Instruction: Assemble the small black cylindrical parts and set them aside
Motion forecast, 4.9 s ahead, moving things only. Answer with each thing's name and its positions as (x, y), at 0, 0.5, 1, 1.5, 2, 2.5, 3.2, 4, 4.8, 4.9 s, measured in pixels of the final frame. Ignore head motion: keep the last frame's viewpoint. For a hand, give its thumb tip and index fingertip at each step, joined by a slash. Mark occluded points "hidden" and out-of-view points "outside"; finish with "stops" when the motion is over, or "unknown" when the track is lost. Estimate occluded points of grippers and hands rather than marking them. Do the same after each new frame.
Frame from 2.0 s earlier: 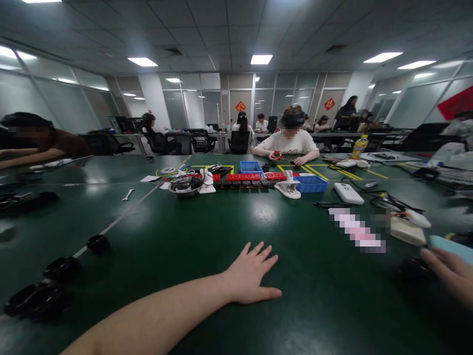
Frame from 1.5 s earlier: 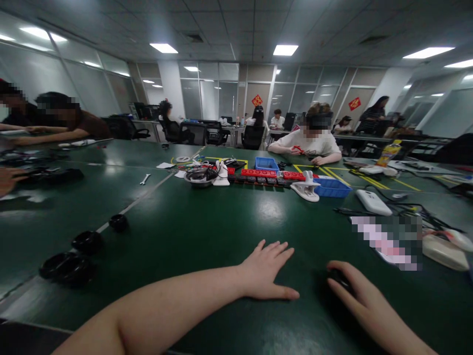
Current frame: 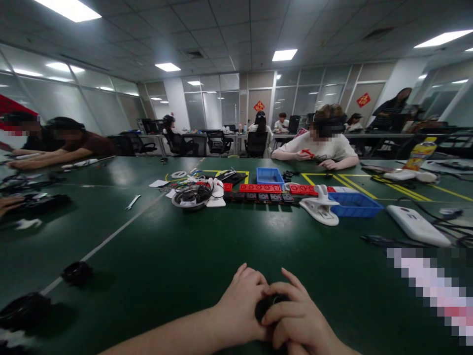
black cylindrical plastic fitting: (271, 309) (277, 304) (276, 314) (273, 316) (276, 310) (269, 318) (279, 310) (274, 324) (274, 315) (273, 321)
left hand: (277, 342)/(275, 302) (286, 348)/(274, 292) (281, 338)/(271, 308) (284, 342)/(274, 304) (281, 340)/(273, 303) (276, 344)/(271, 313) outside/(279, 286) (277, 344)/(282, 312) (277, 344)/(275, 309) (276, 348)/(277, 313)
right hand: (286, 337)/outside (271, 315)/(271, 289) (279, 318)/(266, 314) (284, 335)/(264, 319) (270, 315)/(271, 298) (288, 334)/(274, 346) (280, 319)/(277, 283) (287, 331)/(270, 327) (273, 329)/(270, 309) (279, 334)/(268, 321)

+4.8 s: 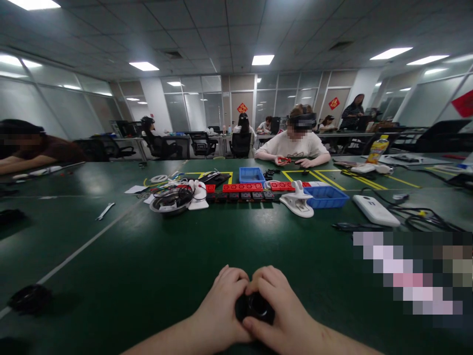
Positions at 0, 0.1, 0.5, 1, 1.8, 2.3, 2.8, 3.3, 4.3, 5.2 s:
black cylindrical plastic fitting: (255, 308) (254, 312) (255, 329) (256, 310) (256, 309) (254, 311) (245, 314) (256, 309) (254, 307) (250, 277)
left hand: (256, 334)/(254, 301) (255, 339)/(256, 305) (260, 354)/(268, 292) (262, 339)/(260, 301) outside/(258, 292) (257, 341)/(262, 301) (252, 350)/(264, 300) (268, 351)/(256, 295) (255, 342)/(263, 284) (255, 289)/(246, 273)
right hand: (251, 320)/(248, 302) (255, 323)/(245, 313) (254, 344)/(238, 324) (247, 315)/(253, 300) (245, 318)/(252, 297) (249, 313)/(246, 303) outside (245, 315)/(252, 298) (248, 326)/(245, 290) (250, 279)/(245, 260)

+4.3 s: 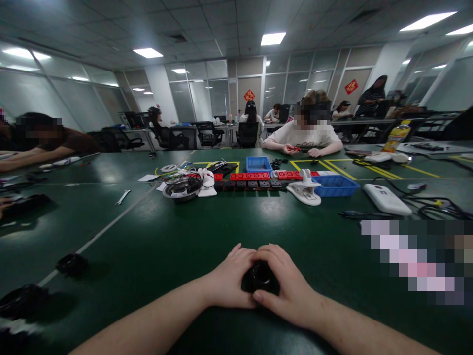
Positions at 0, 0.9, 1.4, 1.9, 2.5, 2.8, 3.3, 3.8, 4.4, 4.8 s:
black cylindrical plastic fitting: (260, 279) (256, 255) (257, 254) (262, 249) (256, 256) (260, 254) (260, 254) (259, 260) (261, 255) (256, 257)
left hand: (261, 307)/(269, 261) (261, 266)/(253, 252) (264, 273)/(261, 240) (268, 264)/(253, 247) (257, 270)/(262, 253) (266, 277)/(261, 239) (265, 269)/(260, 248) (265, 276)/(265, 246) (265, 269)/(260, 250) (263, 274)/(261, 255)
right hand: (255, 292)/(253, 264) (256, 257)/(252, 241) (267, 247)/(254, 240) (257, 247)/(262, 237) (255, 261)/(247, 253) (259, 255)/(254, 237) (259, 253)/(254, 245) (260, 266)/(252, 256) (255, 254)/(254, 246) (266, 265)/(253, 270)

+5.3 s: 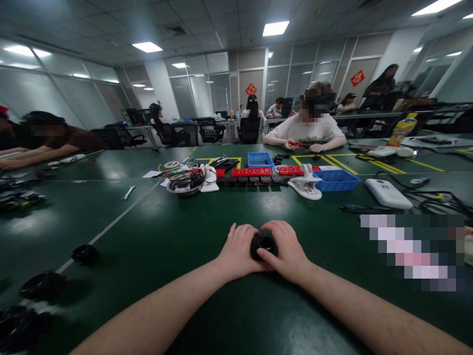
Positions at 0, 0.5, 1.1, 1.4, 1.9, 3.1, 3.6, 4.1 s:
left hand: (270, 267)/(261, 238) (264, 263)/(266, 247) (270, 272)/(264, 229) (269, 265)/(263, 243) (262, 266)/(264, 253) (263, 267)/(266, 250) (271, 278)/(265, 243) (268, 268)/(262, 248)
right hand: (258, 249)/(260, 233) (269, 253)/(256, 252) (262, 250)/(259, 231) (258, 249)/(261, 240) (270, 259)/(256, 263) (266, 254)/(257, 250) (260, 255)/(258, 239) (257, 251)/(260, 244)

